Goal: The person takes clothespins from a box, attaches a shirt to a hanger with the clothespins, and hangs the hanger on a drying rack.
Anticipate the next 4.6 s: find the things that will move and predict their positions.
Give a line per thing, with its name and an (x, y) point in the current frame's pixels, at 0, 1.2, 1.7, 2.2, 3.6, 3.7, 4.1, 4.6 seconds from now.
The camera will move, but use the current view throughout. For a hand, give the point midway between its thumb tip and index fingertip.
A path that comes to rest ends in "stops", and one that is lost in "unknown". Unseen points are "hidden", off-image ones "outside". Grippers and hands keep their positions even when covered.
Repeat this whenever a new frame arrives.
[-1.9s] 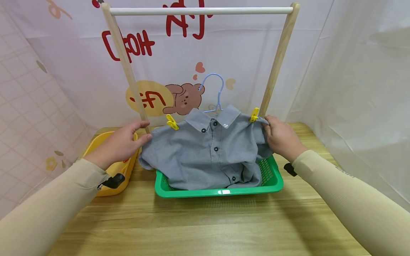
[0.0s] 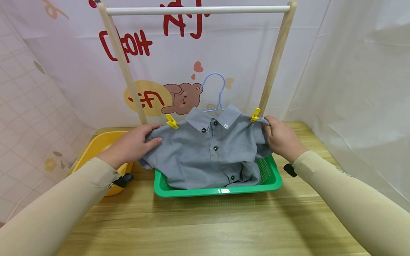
grey shirt clipped to a blue hanger: (208, 147) (207, 147) (207, 147) (207, 147) (212, 145) (212, 146) (213, 145) (217, 144)
left hand: (160, 133) (164, 131) (164, 130) (165, 130) (160, 132) (160, 134) (159, 143) (156, 147)
right hand: (264, 121) (263, 122) (263, 122) (263, 123) (272, 120) (273, 120) (276, 119) (280, 119)

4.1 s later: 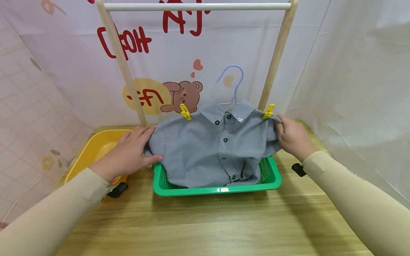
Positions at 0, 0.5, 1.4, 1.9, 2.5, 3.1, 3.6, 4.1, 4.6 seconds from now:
grey shirt clipped to a blue hanger: (214, 144) (217, 143) (220, 143) (224, 142) (231, 142) (234, 142) (237, 141) (240, 140) (242, 140)
green plastic basket: (217, 166) (217, 166) (215, 165) (213, 164) (211, 163) (207, 163) (204, 163) (201, 163) (196, 163)
left hand: (159, 142) (157, 146) (155, 147) (159, 152) (159, 153) (155, 153) (153, 153) (149, 153) (145, 154)
right hand: (276, 117) (280, 117) (285, 119) (291, 121) (300, 120) (305, 123) (311, 125) (313, 123) (315, 125)

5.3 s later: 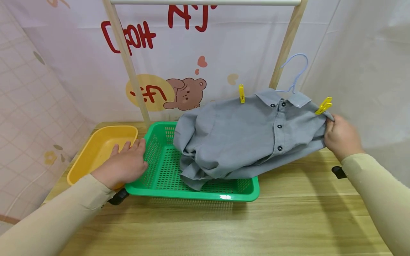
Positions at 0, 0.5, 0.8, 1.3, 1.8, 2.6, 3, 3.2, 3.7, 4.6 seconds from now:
grey shirt clipped to a blue hanger: (251, 136) (249, 137) (249, 137) (253, 135) (261, 131) (256, 137) (263, 133) (267, 130) (276, 121) (268, 128)
green plastic basket: (195, 161) (195, 161) (195, 161) (196, 160) (195, 160) (195, 160) (195, 160) (194, 161) (192, 161) (188, 158)
left hand: (144, 151) (151, 158) (168, 190) (168, 192) unknown
right hand: (330, 120) (328, 121) (328, 120) (334, 121) (347, 119) (335, 116) (346, 115) (352, 113) (366, 113) (354, 115)

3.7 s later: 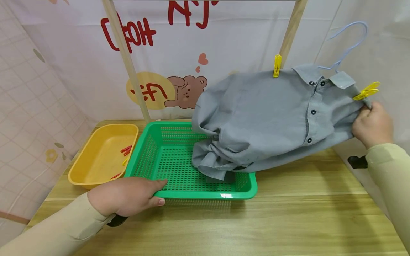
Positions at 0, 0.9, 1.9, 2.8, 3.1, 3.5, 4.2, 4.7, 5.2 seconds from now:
grey shirt clipped to a blue hanger: (277, 119) (269, 126) (282, 121) (271, 135) stops
left hand: (166, 194) (164, 191) (165, 190) (169, 185) (177, 167) (196, 144) (222, 145) (228, 146) (226, 140)
right hand: (370, 112) (358, 113) (380, 112) (349, 119) (351, 118) (348, 113) (345, 113) (344, 114) (344, 116)

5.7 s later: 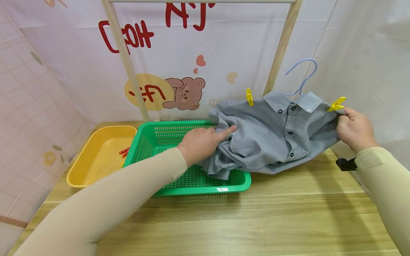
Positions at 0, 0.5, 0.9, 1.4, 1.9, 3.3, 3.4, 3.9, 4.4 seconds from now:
grey shirt clipped to a blue hanger: (272, 134) (281, 130) (290, 128) (292, 127) (289, 128) (293, 122) (291, 123) (287, 125) (287, 125)
left hand: (225, 133) (249, 128) (266, 141) (261, 155) (255, 151) (251, 129) (245, 131) (241, 139) (243, 132)
right hand: (341, 113) (349, 108) (361, 109) (365, 109) (360, 110) (369, 107) (368, 107) (360, 107) (358, 108)

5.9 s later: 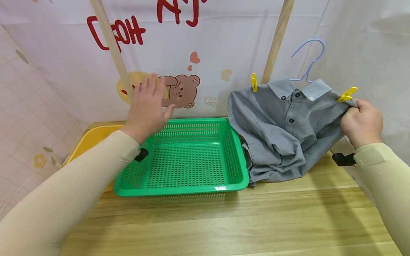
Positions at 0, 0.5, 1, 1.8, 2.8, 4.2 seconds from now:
grey shirt clipped to a blue hanger: (283, 131) (282, 131) (281, 131) (278, 131) (273, 118) (266, 94)
left hand: (168, 90) (123, 81) (131, 89) (130, 94) stops
right hand: (352, 105) (351, 104) (349, 104) (348, 102) (346, 92) (342, 71)

